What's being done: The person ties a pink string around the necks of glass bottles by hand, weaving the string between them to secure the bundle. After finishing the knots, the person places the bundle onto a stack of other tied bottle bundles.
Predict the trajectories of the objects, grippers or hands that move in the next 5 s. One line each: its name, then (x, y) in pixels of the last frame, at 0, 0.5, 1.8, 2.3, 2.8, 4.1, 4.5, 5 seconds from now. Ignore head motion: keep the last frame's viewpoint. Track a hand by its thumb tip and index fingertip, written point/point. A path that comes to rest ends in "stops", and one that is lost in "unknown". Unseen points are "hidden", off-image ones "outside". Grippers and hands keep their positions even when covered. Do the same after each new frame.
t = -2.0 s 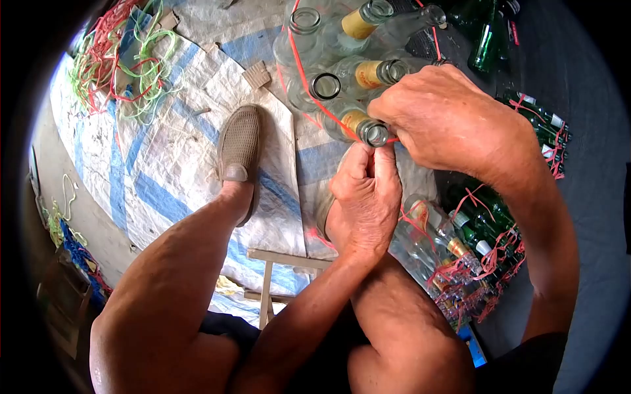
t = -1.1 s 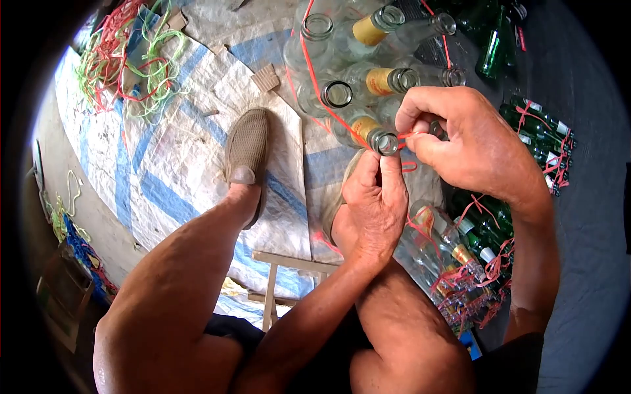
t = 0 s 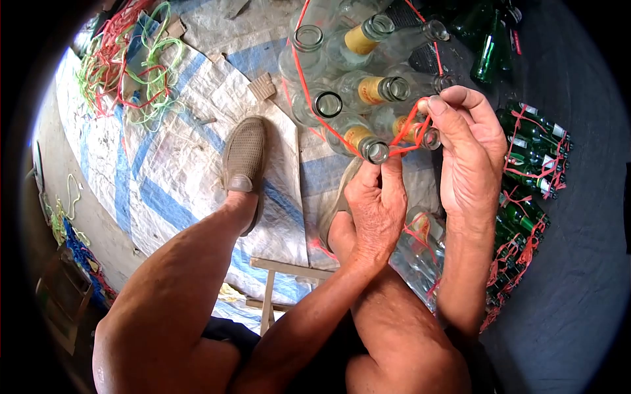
pink plastic string: (402, 134) (403, 128) (396, 126) (393, 133) (389, 115) (384, 132) stops
left hand: (393, 152)/(402, 152) (392, 151)/(404, 153) (395, 152)/(404, 151) (395, 150)/(408, 150) (398, 148)/(409, 150) (376, 167)/(385, 169) (379, 163)/(381, 177) (380, 173)/(381, 176)
right hand: (435, 104)/(442, 91) (434, 107)/(438, 84) (416, 102)/(397, 66) (412, 102)/(390, 66) (406, 103)/(385, 71) (409, 143)/(388, 68) (408, 148)/(389, 71) (407, 147)/(399, 78)

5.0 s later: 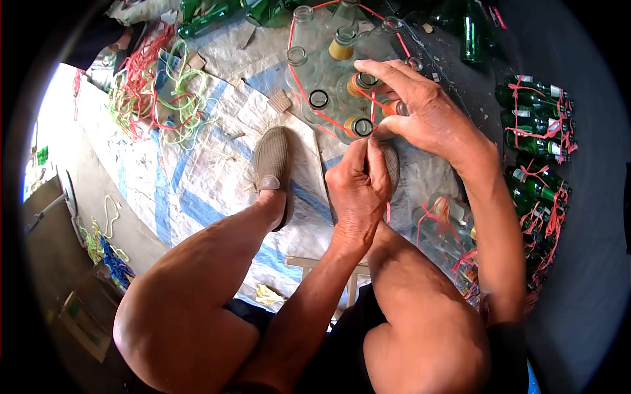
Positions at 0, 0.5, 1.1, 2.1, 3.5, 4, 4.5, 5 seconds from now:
pink plastic string: (373, 110) (382, 116) (381, 110) (376, 106) (347, 123) (330, 123) (322, 121) (316, 118)
left hand: (372, 143)/(376, 147) (374, 145)/(361, 158) (359, 110)/(343, 109) (345, 121)/(342, 122) (330, 133)/(332, 130) (333, 130)/(333, 136) (326, 126)/(325, 132) (320, 125)/(321, 133)
right hand: (389, 118)/(362, 66) (386, 124)/(366, 68) (377, 131)/(362, 72) (383, 113)/(363, 69) (384, 111)/(363, 65) (384, 116)/(373, 71) (383, 115)/(373, 74) (366, 129)/(371, 80)

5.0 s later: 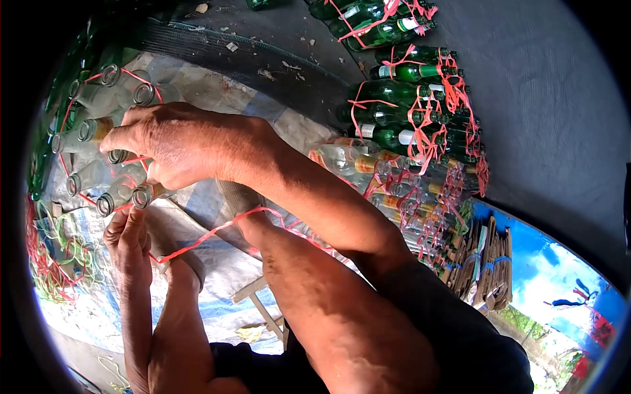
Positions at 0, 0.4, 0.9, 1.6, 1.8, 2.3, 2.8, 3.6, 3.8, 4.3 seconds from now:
pink plastic string: (128, 205) (182, 241) (170, 234) (156, 237) (138, 200) (136, 201) (134, 201) (126, 192) stops
left hand: (135, 207)/(141, 212) (132, 207)/(132, 235) (132, 207)/(139, 232) (134, 207)/(144, 211) (135, 201)/(146, 204) (131, 198)/(146, 211) (134, 200)/(150, 210) stops
right hand: (144, 198)/(114, 155) (136, 200)/(139, 191) (143, 200)/(132, 197) (124, 197)/(114, 192) (128, 194)/(127, 193) (126, 181)/(118, 186) (125, 175)/(113, 176) (120, 168)/(105, 175) (123, 160)/(107, 167) (127, 146)/(110, 155)

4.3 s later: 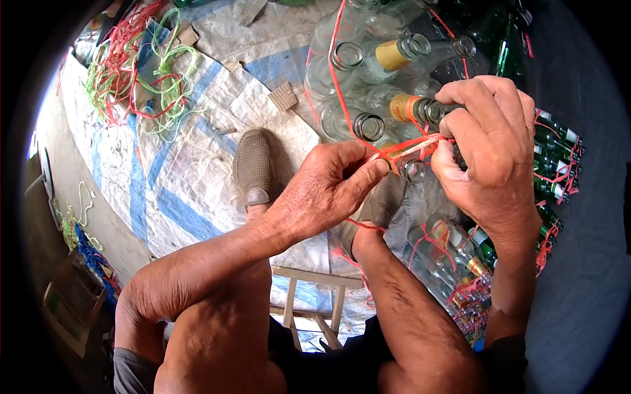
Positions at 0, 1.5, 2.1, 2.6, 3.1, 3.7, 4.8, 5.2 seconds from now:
pink plastic string: (404, 150) (410, 139) (407, 140) (398, 138) (398, 146) (392, 152) (374, 133) (365, 119)
left hand: (391, 166)/(382, 175) (387, 157)/(383, 175) (384, 157)/(380, 175) (382, 160)/(374, 179) (364, 167)/(358, 170) (358, 150)/(337, 148) (372, 95)/(358, 86) (355, 82)/(340, 71)
right hand: (458, 137)/(460, 130) (468, 107)/(467, 104) (448, 91)/(452, 86) (437, 81)/(444, 76) (402, 171)/(431, 104) (402, 166)/(425, 121) (408, 155)/(418, 119) (420, 183)/(434, 181)

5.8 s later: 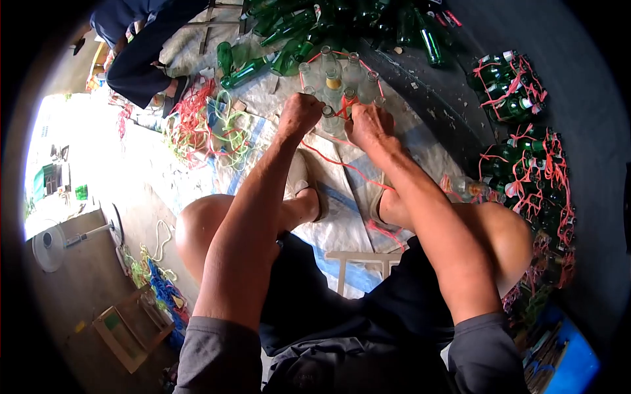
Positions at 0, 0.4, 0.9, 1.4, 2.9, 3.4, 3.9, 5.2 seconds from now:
pink plastic string: (341, 111) (353, 123) (376, 151) (383, 165) (367, 178) (365, 174) stops
left hand: (321, 106)/(317, 110) (331, 125)/(328, 127) (353, 157)/(350, 160) (360, 175)/(359, 175) (358, 184)/(360, 183) (359, 179)/(357, 179) (359, 174)/(357, 175) (353, 167)/(352, 176)
right hand: (349, 123)/(357, 118) (363, 130)/(366, 120) (389, 157)/(391, 149) (396, 169)/(401, 162) (393, 171)/(394, 158) (397, 173)/(396, 164) (370, 164)/(360, 164) (371, 158)/(364, 156)

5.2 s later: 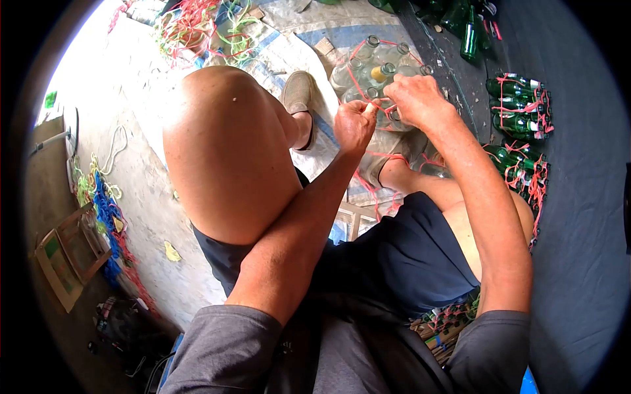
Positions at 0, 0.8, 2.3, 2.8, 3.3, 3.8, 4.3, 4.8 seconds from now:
pink plastic string: (385, 110) (396, 103) (384, 104) (382, 102) (386, 103) (386, 101) (381, 100) (378, 100)
left hand: (379, 103)/(370, 112) (378, 108)/(378, 112) (368, 104)/(363, 104) (364, 98)/(358, 99) (375, 93)/(366, 94) (382, 80)/(378, 80) (373, 80)/(367, 76) (363, 83)/(355, 79)
right hand: (402, 101)/(395, 96) (424, 93)/(426, 90) (389, 110)/(414, 92) (390, 107)/(410, 95) (396, 110)/(412, 94) (395, 110)/(413, 96) (398, 111)/(414, 96) (400, 112)/(418, 100)

